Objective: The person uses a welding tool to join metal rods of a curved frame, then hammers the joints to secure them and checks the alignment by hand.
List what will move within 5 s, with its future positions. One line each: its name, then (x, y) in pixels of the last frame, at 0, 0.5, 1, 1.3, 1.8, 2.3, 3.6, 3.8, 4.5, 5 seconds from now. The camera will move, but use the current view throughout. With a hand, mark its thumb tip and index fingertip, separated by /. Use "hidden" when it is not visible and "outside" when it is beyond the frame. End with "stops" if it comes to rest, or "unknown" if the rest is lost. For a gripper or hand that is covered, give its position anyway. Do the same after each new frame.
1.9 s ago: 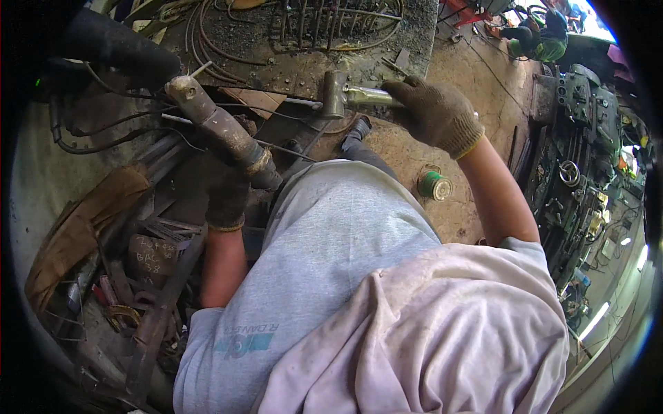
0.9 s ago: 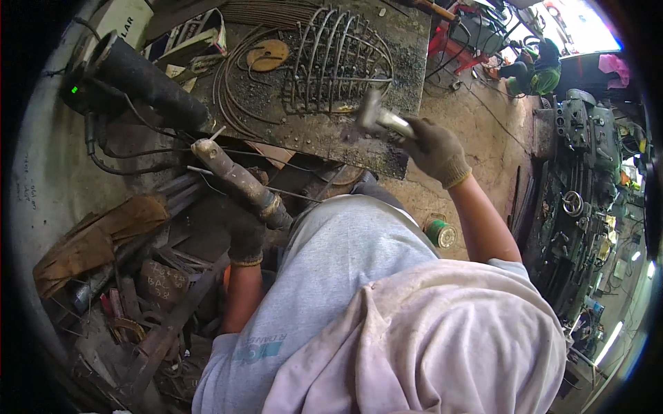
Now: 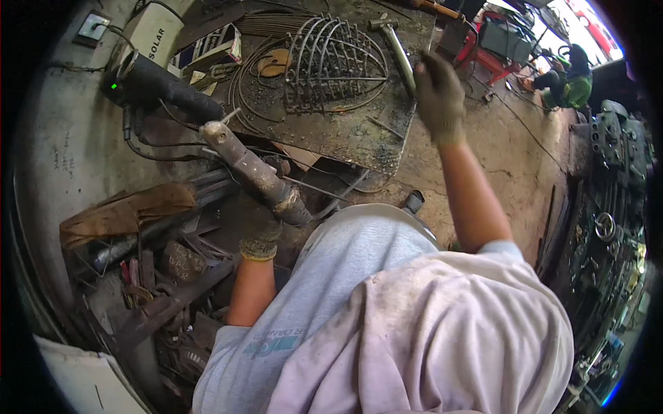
welding electrode holder: (255, 172) (404, 121) (388, 114) (398, 78) (441, 14) outside (512, 20) (505, 24) (488, 34) (479, 39)
short electrode stub: (230, 116) (387, 47) (356, 53) (366, 28) hidden hidden hidden hidden hidden hidden
left hand: (277, 180)/(271, 169) (437, 155)/(403, 124) (412, 127)/(395, 115) (424, 90)/(405, 86) (470, 38)/(450, 28) (517, 21)/(501, 8) (522, 64)/(514, 51) (522, 66)/(506, 54) (568, 25)/(562, 17) outside
right hand: (415, 70)/(416, 57) (436, 172)/(421, 168) (434, 44)/(433, 44) (432, 35)/(437, 25) (481, 64)/(476, 39) outside (506, 25)/(499, 21) (499, 33)/(494, 21) (479, 30)/(483, 29) (480, 49)/(480, 42)

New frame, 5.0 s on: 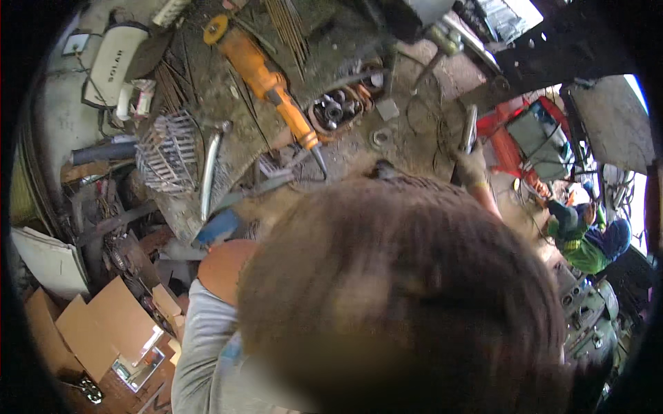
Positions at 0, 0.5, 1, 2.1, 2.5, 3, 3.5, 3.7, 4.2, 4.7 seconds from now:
welding electrode holder: (468, 135) (465, 173) (458, 186) (452, 182) (451, 185) (453, 182) (461, 168) (476, 150) (464, 154) (435, 152)
long welding electrode: hidden hidden hidden hidden hidden hidden hidden hidden (340, 128) (311, 137)
left hand: (459, 328)/(503, 295) outside outside outside outside outside outside unknown
right hand: (451, 149)/(472, 138) (452, 177)/(470, 171) (444, 193)/(463, 187) (439, 191)/(463, 181) (437, 194)/(460, 185) (439, 192)/(462, 183) (445, 179)/(467, 157) (452, 173)/(468, 138) (426, 206)/(434, 139) (405, 218)/(410, 147)

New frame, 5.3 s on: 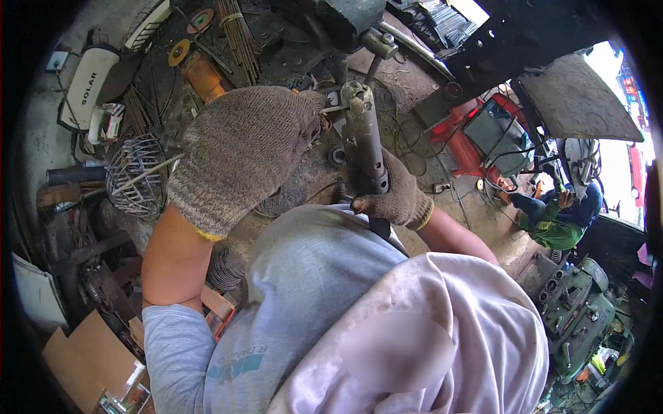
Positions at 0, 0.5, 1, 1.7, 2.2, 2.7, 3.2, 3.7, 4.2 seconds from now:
welding electrode holder: (365, 147) (361, 144) (364, 138) (393, 114) (391, 110) (389, 116) (402, 108) (470, 70) (464, 41)
long welding electrode: (233, 140) (230, 133) (239, 141) (309, 87) (307, 81) (311, 81) (326, 77) hidden hidden
left hand: (303, 120)/(313, 99) (290, 128)/(304, 102) (310, 117)/(316, 94) (250, 115)/(245, 91) (242, 115)/(241, 102) (243, 112)/(245, 108) (263, 97)/(255, 77) (499, 240)/(504, 220) (304, 175)/(304, 164)
right hand: (351, 212)/(350, 151) (350, 209)/(349, 142) (355, 201)/(359, 130) (370, 167)/(383, 104) (357, 166)/(371, 106) (347, 167)/(360, 119) (367, 141)/(373, 109) (479, 57)/(465, 35) (471, 14)/(468, 3)

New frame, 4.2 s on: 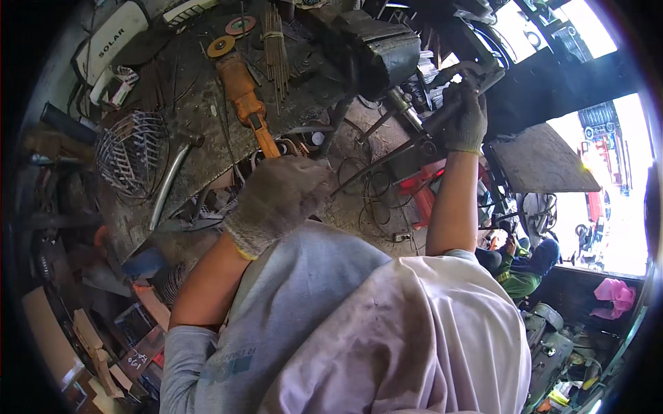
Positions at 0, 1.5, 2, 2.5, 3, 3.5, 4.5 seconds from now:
welding electrode holder: (456, 107) (379, 104) (389, 79) stops
left hand: (328, 189)/(328, 180) (198, 243)/(199, 231) (182, 246)/(179, 234) (190, 213)/(192, 205) (198, 199)/(200, 197) (201, 195)/(197, 199) (202, 198)/(199, 193)
right hand: (470, 87)/(469, 78) (348, 121)/(393, 114) (244, 106)/(262, 77) (235, 81)/(247, 58) (255, 58)/(270, 51) (173, 80)/(178, 70) (196, 85)/(191, 85)

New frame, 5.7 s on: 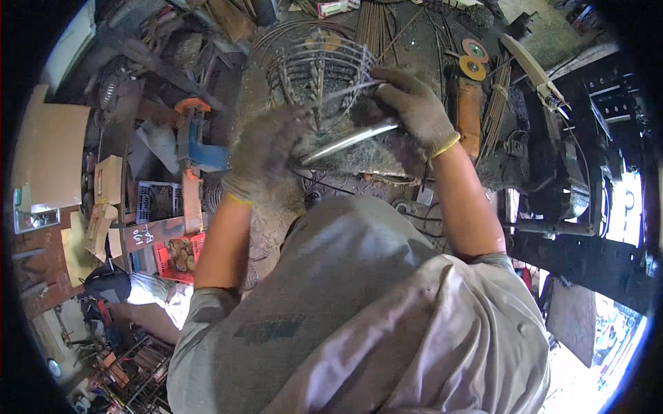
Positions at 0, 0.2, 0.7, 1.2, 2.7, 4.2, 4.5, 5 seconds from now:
curved metal rod: (337, 95) (320, 71) (335, 76) (332, 79) (407, 80) hidden hidden (404, 84)
left hand: (301, 126)/(301, 111) (276, 99)/(273, 86) (281, 98)/(279, 87) (264, 104)/(269, 93) (260, 112)/(251, 100) (265, 116)/(261, 109) stops
right hand: (382, 88)/(374, 78) (365, 87)/(370, 79) (394, 100)/(398, 89) (379, 105)/(384, 102) (432, 115)/(428, 108) (353, 24)/(357, 21) (352, 28)/(355, 28) (359, 32)/(360, 29)

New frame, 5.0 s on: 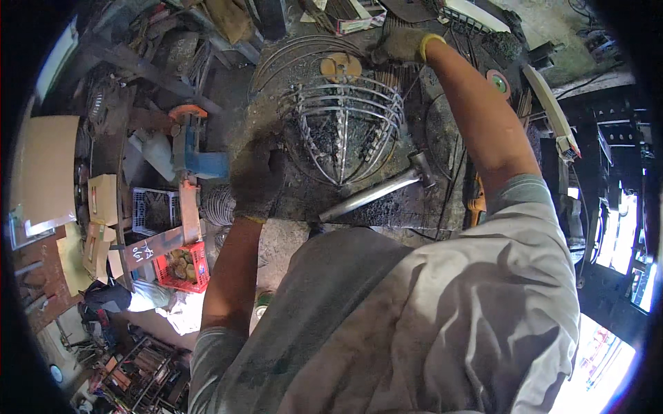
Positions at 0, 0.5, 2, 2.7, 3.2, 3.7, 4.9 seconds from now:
curved metal rod: hidden (317, 39) (286, 56) (389, 29) (422, 54) (369, 177) (344, 105)
left hand: (277, 151)/(273, 140) (277, 152)/(275, 139) (283, 155)/(280, 141) (282, 149)/(277, 138) (275, 148)/(269, 135) (313, 178)/(313, 157) (281, 136)/(279, 119)
right hand: (381, 56)/(381, 51) (370, 53)/(374, 48) (316, 33)/(311, 30) outside (515, 21)/(514, 11) (427, 129)/(418, 127) (393, 134)/(399, 123)

